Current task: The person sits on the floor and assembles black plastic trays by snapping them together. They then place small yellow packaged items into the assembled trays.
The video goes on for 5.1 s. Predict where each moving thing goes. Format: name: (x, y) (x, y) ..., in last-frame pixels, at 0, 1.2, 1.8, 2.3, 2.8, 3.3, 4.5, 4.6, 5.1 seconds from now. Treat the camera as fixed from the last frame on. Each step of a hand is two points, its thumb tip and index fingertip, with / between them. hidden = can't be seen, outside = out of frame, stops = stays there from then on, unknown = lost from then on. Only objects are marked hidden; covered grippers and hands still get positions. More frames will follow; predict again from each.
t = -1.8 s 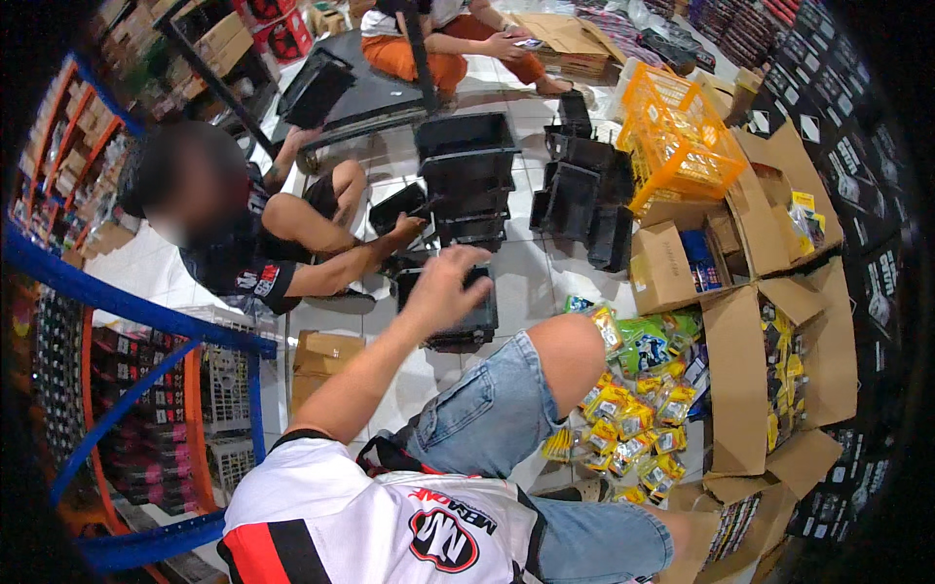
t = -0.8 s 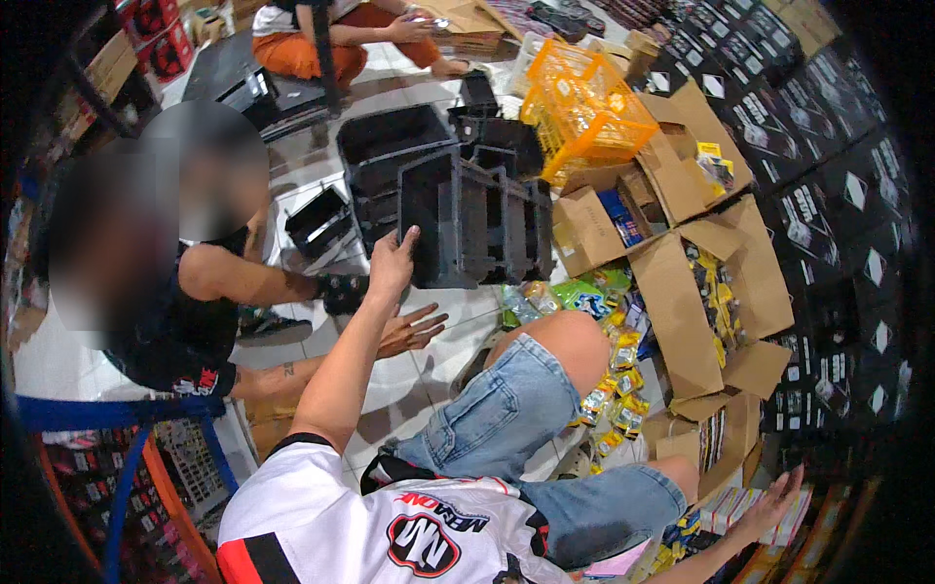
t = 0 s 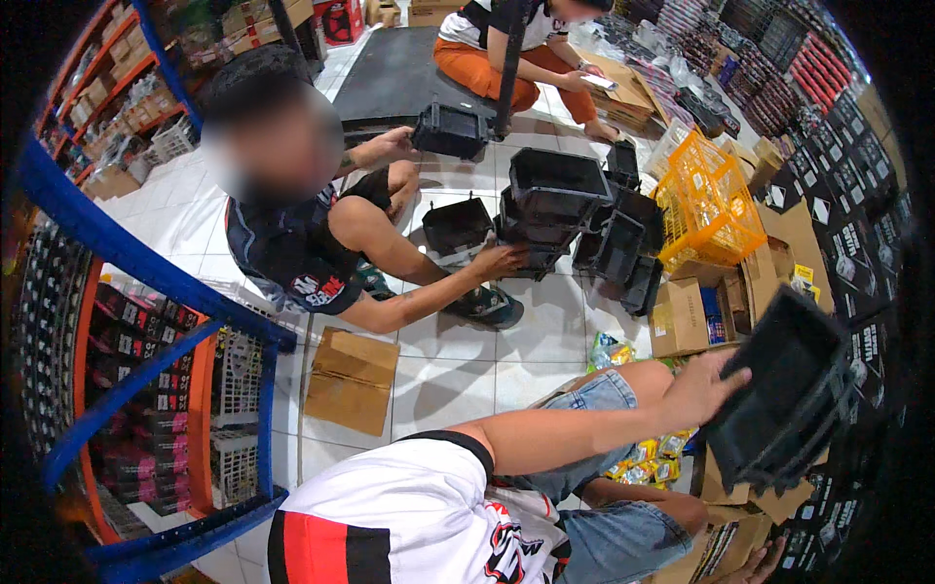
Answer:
stack of black plastic trays: (796, 438) (681, 268) (619, 331) (573, 346) (573, 375) (571, 381) (552, 422) (548, 423) (539, 437)
single black plastic tray: (779, 377) (725, 323) (670, 325) (647, 348) (674, 394) (653, 407) (595, 435) (592, 435) (587, 438)
left hand: (748, 372)/(751, 358) (688, 320)/(674, 308) (655, 332)/(629, 302) (607, 326)/(588, 310) (639, 351)/(640, 338) (624, 395)/(616, 377) (567, 400)/(591, 381) (564, 401)/(588, 385) (571, 400)/(585, 398)
right hand: (764, 548)/(785, 541) (723, 333)/(735, 311) (694, 333)/(673, 322) (668, 335)/(643, 338) (695, 373)/(672, 369) (674, 386)/(665, 386) (610, 404)/(611, 393) stops

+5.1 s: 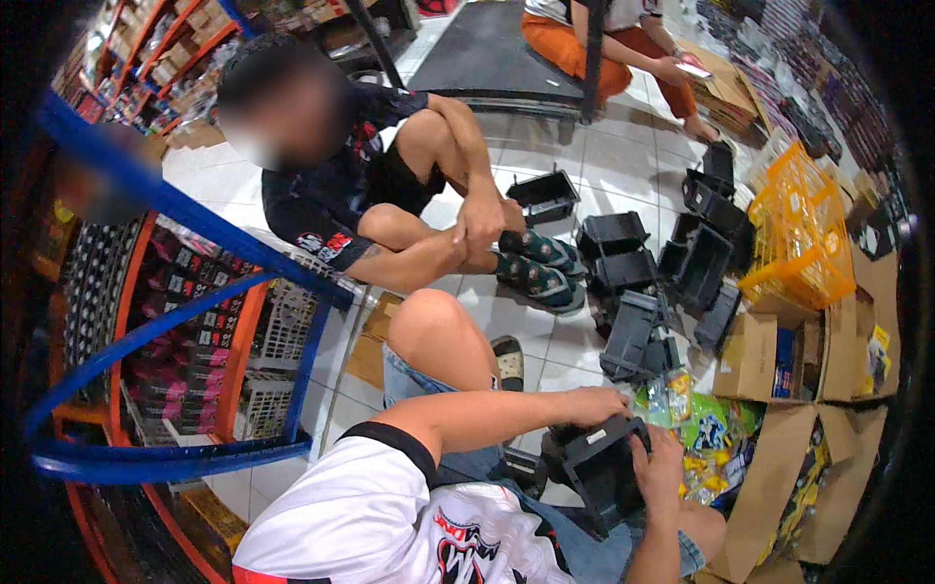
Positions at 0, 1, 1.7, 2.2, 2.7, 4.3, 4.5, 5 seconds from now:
stack of black plastic trays: (561, 453) (567, 405) (579, 406) (577, 403) (582, 399) (600, 337) (599, 344) (596, 349)
single black plastic tray: (606, 470) (644, 465) (664, 463) (669, 457) (685, 447) (689, 452) stops
left hand: (608, 422)/(624, 422) (587, 451)/(585, 444) (575, 475)/(584, 469) (570, 466)/(570, 455) (584, 451)/(584, 440) (603, 451)/(585, 441) (603, 462)/(588, 451) (602, 470)/(594, 456)
right hand: (634, 439)/(641, 428) (619, 510)/(623, 469) (591, 515)/(602, 481) (609, 529)/(618, 495) (614, 513)/(626, 472) (701, 425)/(688, 414) (703, 429)/(692, 417) (704, 430)/(697, 418)

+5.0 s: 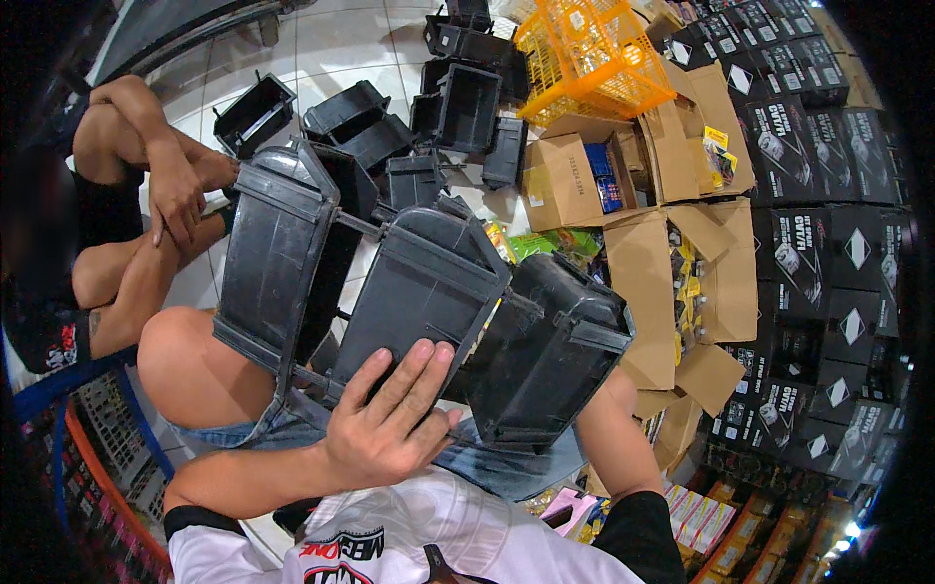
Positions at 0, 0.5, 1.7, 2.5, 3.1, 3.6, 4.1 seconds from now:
stack of black plastic trays: (355, 285) (380, 259) (390, 348) (411, 346) (418, 394) (418, 411) (420, 410)
single black plastic tray: (548, 350) (558, 346) (566, 416) (557, 313) (505, 238) stops
small black connector peg: hidden hidden (410, 364) (419, 356) (425, 351) (441, 363) (438, 367)
left hand: (446, 421)/(427, 414) (450, 425)/(460, 402) (400, 379)/(397, 361) (338, 273)/(340, 290) (366, 279)/(366, 304) (393, 287)/(382, 310) (401, 291)/(390, 312)
right hand: (547, 301)/(531, 289) (571, 310)/(562, 292) (564, 417)/(559, 422) (587, 294)/(605, 270) (530, 340)/(528, 321) (438, 373)/(433, 363) (439, 357)/(431, 360)

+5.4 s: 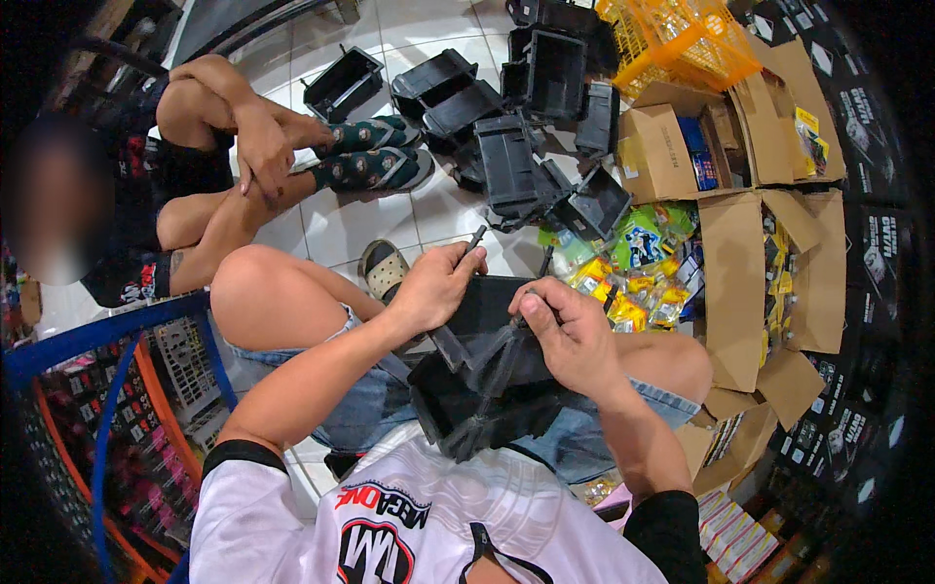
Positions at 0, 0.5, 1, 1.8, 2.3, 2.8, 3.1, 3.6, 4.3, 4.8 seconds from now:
stack of black plastic trays: (489, 368) (497, 362) (503, 356) (498, 360) (453, 375) (562, 292) (491, 357) (505, 355) stops
small black connector peg: (520, 314) (554, 284) (571, 252) (564, 254) (454, 300) (226, 393) hidden hidden hidden (543, 271)
left hand: (482, 252)/(475, 273) (484, 248)/(475, 269) (488, 245)/(477, 259) (489, 253)/(483, 249) (497, 228)/(482, 242) (497, 231)/(484, 241) (494, 255)/(482, 251) (488, 258)/(468, 256) (499, 266)/(491, 257) (500, 282)/(507, 262)
right hand: (523, 302)/(518, 308) (575, 257)/(541, 270) (576, 260)/(560, 229) (572, 265)/(567, 246) (404, 430)/(290, 434) (280, 405)/(168, 403) (507, 266)/(476, 219) (710, 208)/(738, 199) (570, 256)/(560, 213) (531, 281)/(526, 258)

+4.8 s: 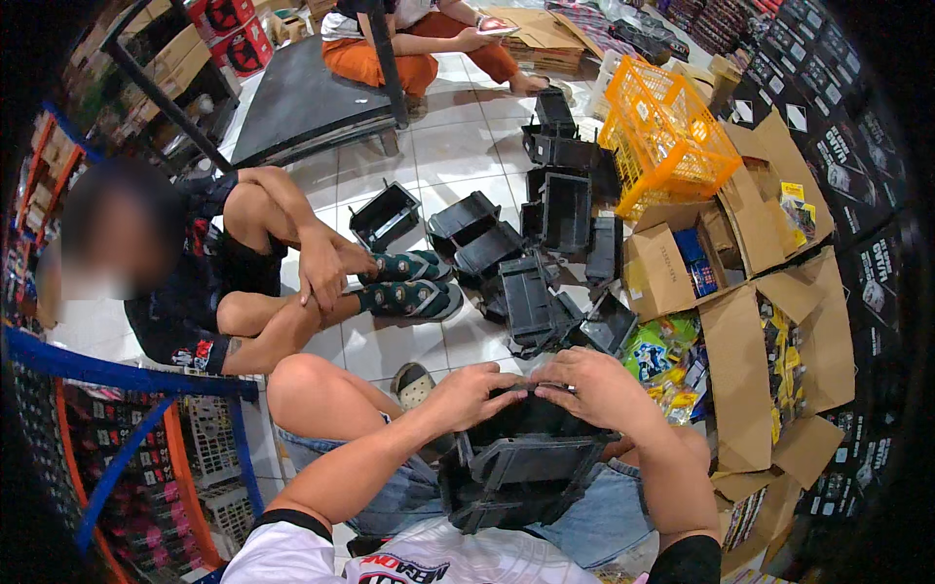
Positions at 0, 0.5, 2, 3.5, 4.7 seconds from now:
stack of black plastic trays: (523, 460) (525, 456) (482, 336) (496, 458) (509, 459)
small black connector peg: (552, 387) (534, 372) (591, 334) (591, 372) (591, 371)
left hand: (518, 398)/(524, 382) (512, 403)/(526, 373) (422, 312)/(427, 298) (471, 366)/(484, 373) (457, 367)/(468, 385)
right hand: (543, 396)/(539, 378) (557, 377)/(556, 363) (594, 346)/(597, 341) (569, 351)/(587, 391) (576, 344)/(588, 382)

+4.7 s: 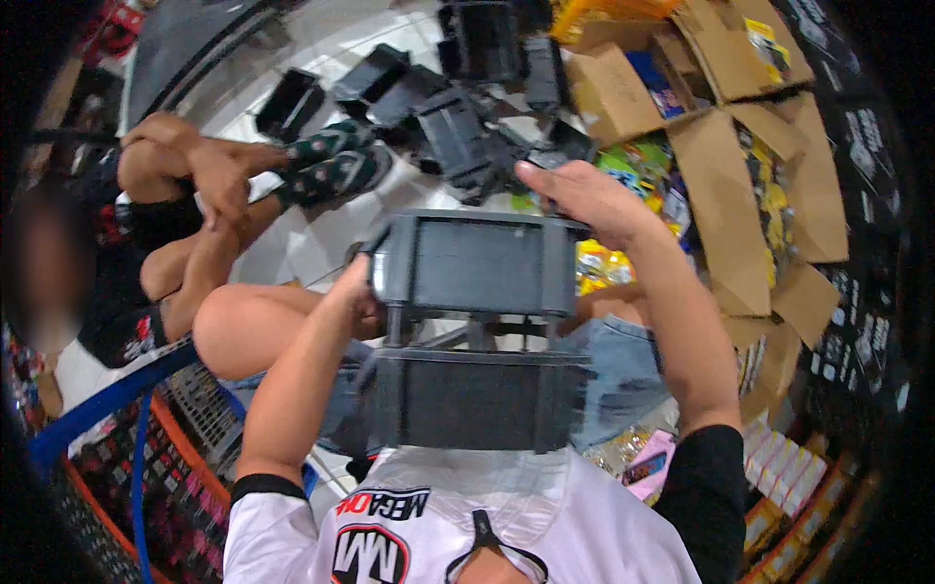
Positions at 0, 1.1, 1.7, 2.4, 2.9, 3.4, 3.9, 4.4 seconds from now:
stack of black plastic trays: (475, 328) (448, 319) (452, 323) (450, 303) (449, 308) (448, 309) (445, 307) (452, 264)
small black connector peg: (546, 201) (485, 231) (476, 239) (476, 232) (474, 232) (473, 235) (472, 227) hidden
left hand: (393, 233)/(413, 250) (418, 238)/(423, 244) (426, 245)/(423, 249) (424, 251)/(423, 251) (421, 262)/(420, 257) (423, 267)/(421, 259) (416, 261)/(416, 257) (426, 289)/(425, 272)
right hand: (517, 170)/(547, 217) (465, 279)/(485, 270) (463, 294)/(493, 284) (456, 288)/(476, 282) (453, 288)/(470, 284) (451, 290)/(471, 287) (450, 274)/(461, 273) (466, 283)/(490, 282)

